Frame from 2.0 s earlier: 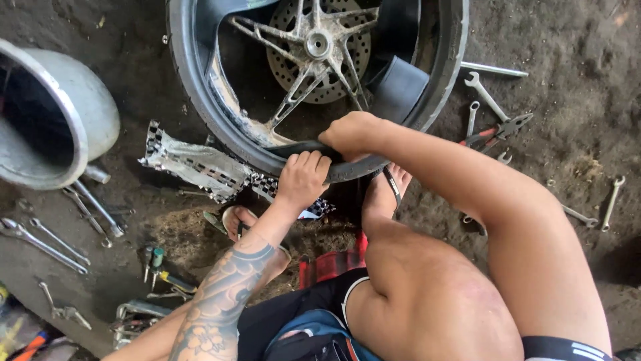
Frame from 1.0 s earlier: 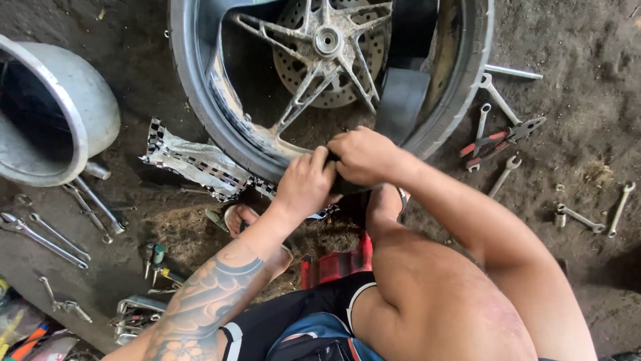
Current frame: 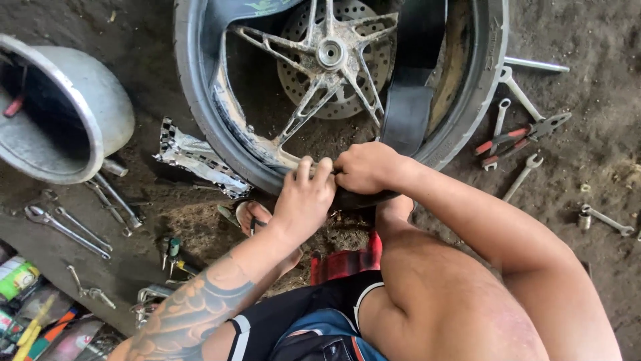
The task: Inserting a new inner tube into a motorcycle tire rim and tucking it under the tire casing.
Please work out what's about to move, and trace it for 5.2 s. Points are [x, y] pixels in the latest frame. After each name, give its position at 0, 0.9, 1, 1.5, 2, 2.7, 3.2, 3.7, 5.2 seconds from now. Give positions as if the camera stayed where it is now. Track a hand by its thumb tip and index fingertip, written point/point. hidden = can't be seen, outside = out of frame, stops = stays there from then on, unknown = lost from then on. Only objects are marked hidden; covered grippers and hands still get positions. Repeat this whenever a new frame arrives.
motorcycle wheel with tire: [330, 53] [342, 57] [341, 60] [341, 56] [344, 62] [341, 78] [337, 94] [342, 88] [344, 94]
black rubber inner tube: [409, 98] [423, 89] [419, 90] [417, 92] [421, 92] [427, 103] [432, 114] [435, 122] [439, 113]
left hand: [327, 184]/[323, 186] [320, 195]/[323, 179] [322, 197]/[324, 180] [312, 204]/[325, 183] [327, 191]/[335, 181] [335, 185]/[336, 184] [334, 189]/[338, 188] [299, 178]/[292, 184] [319, 205]/[331, 196]
right hand: [337, 174]/[345, 177] [376, 176]/[367, 168] [375, 175]/[367, 169] [357, 178]/[354, 180] [358, 178]/[360, 180] [366, 180]/[368, 178] [377, 179]/[378, 182] [384, 176]/[384, 179] [381, 188]/[377, 179]

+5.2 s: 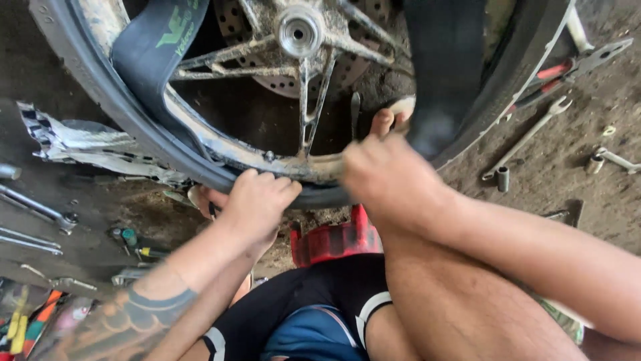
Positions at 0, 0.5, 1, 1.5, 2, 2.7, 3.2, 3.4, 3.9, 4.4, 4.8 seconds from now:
motorcycle wheel with tire: [298, 34] [317, 24] [318, 37] [306, 53] [314, 51] [317, 47] [312, 42] [313, 42] [314, 54] stops
black rubber inner tube: [446, 60] [458, 54] [453, 56] [464, 36] [463, 54] [452, 55] [446, 63] [449, 62] [449, 68] [463, 51] [461, 54]
left hand: [285, 198]/[299, 184] [318, 199]/[326, 190] [320, 199]/[325, 194] [314, 206]/[327, 197] [320, 205]/[330, 197] [323, 202]/[324, 206] [319, 208]/[322, 204] [320, 218]/[326, 205] [322, 213]/[328, 205] [313, 212]/[322, 204] [324, 224]/[327, 203]
right hand: [364, 181]/[358, 169] [369, 200]/[366, 191] [386, 198]/[381, 177] [396, 162]/[431, 147] [376, 194]/[381, 192] [367, 198]/[373, 195] [370, 220]/[359, 201] [369, 207]/[364, 199] [380, 212]/[388, 195] [390, 173]/[402, 170] [386, 181]/[401, 178]

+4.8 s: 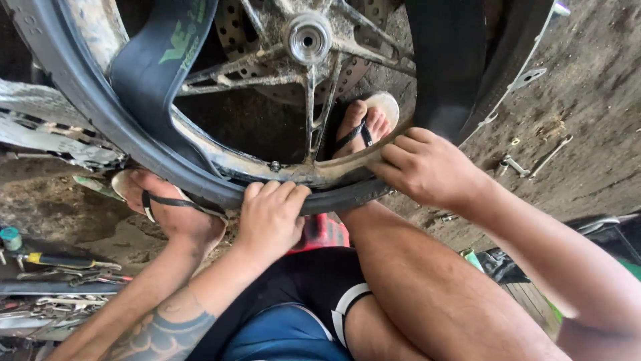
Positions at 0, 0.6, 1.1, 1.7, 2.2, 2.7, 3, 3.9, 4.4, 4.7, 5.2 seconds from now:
motorcycle wheel with tire: [307, 42] [249, 25] [239, 34] [243, 21] [247, 29] [244, 36] [246, 28] [238, 57] [243, 80] [247, 131] [258, 49]
black rubber inner tube: [446, 60] [367, 75] [356, 93] [359, 97] [357, 101] [355, 106] [357, 94] [356, 78] [391, 68] [358, 130] [347, 22]
left hand: [296, 219]/[302, 197] [166, 202]/[177, 182] [235, 186]/[230, 189] [232, 193]/[239, 195] [238, 202]/[246, 194] [236, 204]/[247, 191] [229, 204]/[245, 192] [175, 214]/[179, 184] [229, 207]/[224, 191] [238, 223]/[233, 203] [272, 186]/[265, 175]
right hand: [377, 172]/[388, 170] [312, 179]/[306, 157] [271, 176]/[263, 164] [278, 183]/[293, 175] [283, 182]/[296, 182] [274, 190]/[274, 188] [280, 186]/[284, 172] [327, 188]/[313, 143] [369, 139]/[368, 136] [434, 110]/[456, 87] [286, 172]/[265, 144]

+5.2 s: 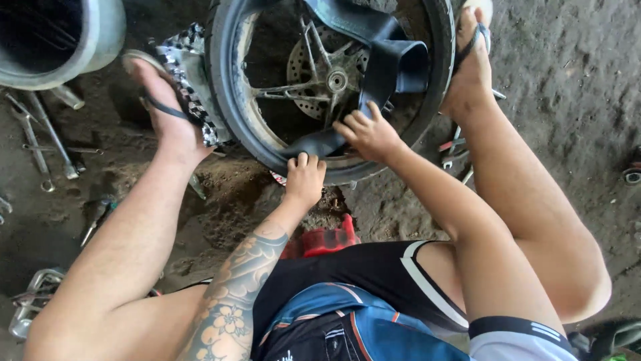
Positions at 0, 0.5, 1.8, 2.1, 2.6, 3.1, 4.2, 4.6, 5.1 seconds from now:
motorcycle wheel with tire: [337, 80] [333, 80] [335, 82] [334, 85] [329, 89] [331, 86] [349, 98] [348, 104] [345, 105]
black rubber inner tube: [383, 68] [388, 78] [387, 98] [383, 102] [374, 102] [374, 102] [403, 100] [410, 118] [407, 109]
left hand: [322, 178]/[320, 168] [321, 190]/[319, 167] [304, 188]/[307, 166] [301, 199]/[304, 177] [299, 204]/[303, 181] [290, 193]/[301, 177] [247, 109]/[253, 87] [194, 89]/[221, 71] [212, 112]/[214, 86]
right hand: [338, 157]/[331, 129] [349, 155]/[350, 153] [319, 172]/[319, 168] [319, 180]/[322, 174] [317, 184]/[314, 178] [315, 179]/[314, 182] [325, 160]/[316, 143] [353, 154]/[341, 145] [348, 170]/[341, 157]

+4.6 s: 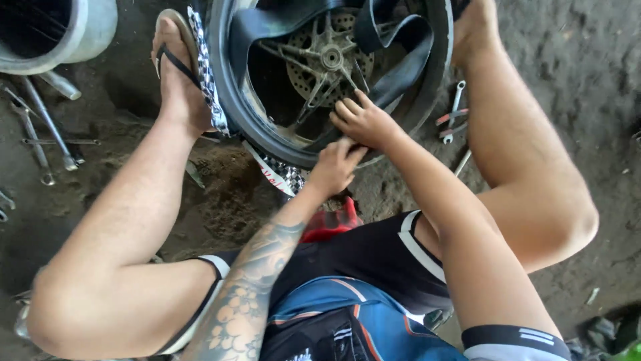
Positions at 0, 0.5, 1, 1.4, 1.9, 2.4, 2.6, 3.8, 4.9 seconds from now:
motorcycle wheel with tire: [332, 58] [331, 65] [334, 67] [327, 60] [323, 56] [321, 60] [323, 66] [318, 64] [314, 58]
black rubber inner tube: [396, 68] [394, 65] [396, 71] [385, 67] [381, 69] [373, 78] [375, 80] [361, 78] [349, 77]
left hand: [161, 21]/[196, 23] [188, 61]/[192, 44] [290, 138]/[282, 104] [302, 166]/[303, 142] [288, 173]/[298, 152] [291, 166]/[294, 162] [290, 164]/[294, 164] [277, 170]/[282, 153] [294, 164]/[293, 151]
right hand: [344, 121]/[331, 112] [342, 143]/[333, 129] [325, 154]/[316, 135] [319, 157]/[321, 152] [315, 153]/[315, 146] [313, 161]/[313, 151] [306, 153]/[309, 150] [307, 138]/[305, 117] [309, 153]/[302, 146]

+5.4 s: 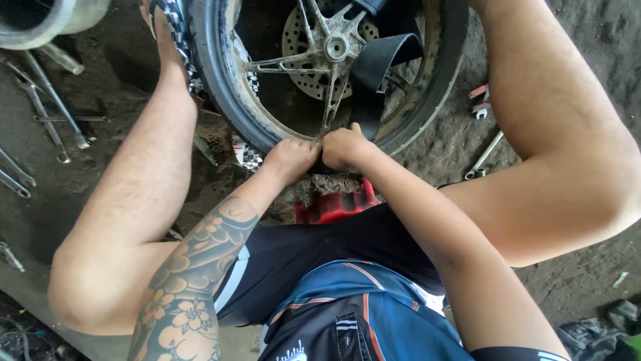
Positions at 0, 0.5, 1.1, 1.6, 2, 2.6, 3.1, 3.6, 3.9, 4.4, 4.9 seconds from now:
motorcycle wheel with tire: [337, 47] [337, 59] [337, 67] [334, 66] [338, 66] [333, 71] [338, 73] [342, 67] [338, 69] [326, 75] [333, 93]
black rubber inner tube: [373, 68] [372, 77] [373, 84] [372, 80] [373, 80] [386, 92] [387, 86] [394, 74] [402, 73] [393, 70] [415, 83]
left hand: [305, 177]/[316, 147] [310, 163]/[309, 159] [305, 158]/[302, 160] [289, 176]/[292, 169] [258, 149]/[268, 135] [285, 161]/[292, 139] [270, 133]/[248, 102] [238, 79]/[243, 58] [295, 146]/[295, 126] [289, 166]/[294, 150] [167, 75]/[145, 103]
right hand: [326, 153]/[329, 155] [317, 162]/[318, 152] [320, 167]/[320, 161] [313, 172]/[316, 165] [316, 167]/[318, 170] [345, 162]/[345, 163] [348, 163]/[348, 159] [366, 152]/[356, 124] [354, 129]/[347, 113] [341, 141]/[335, 132] [344, 148]/[342, 134]

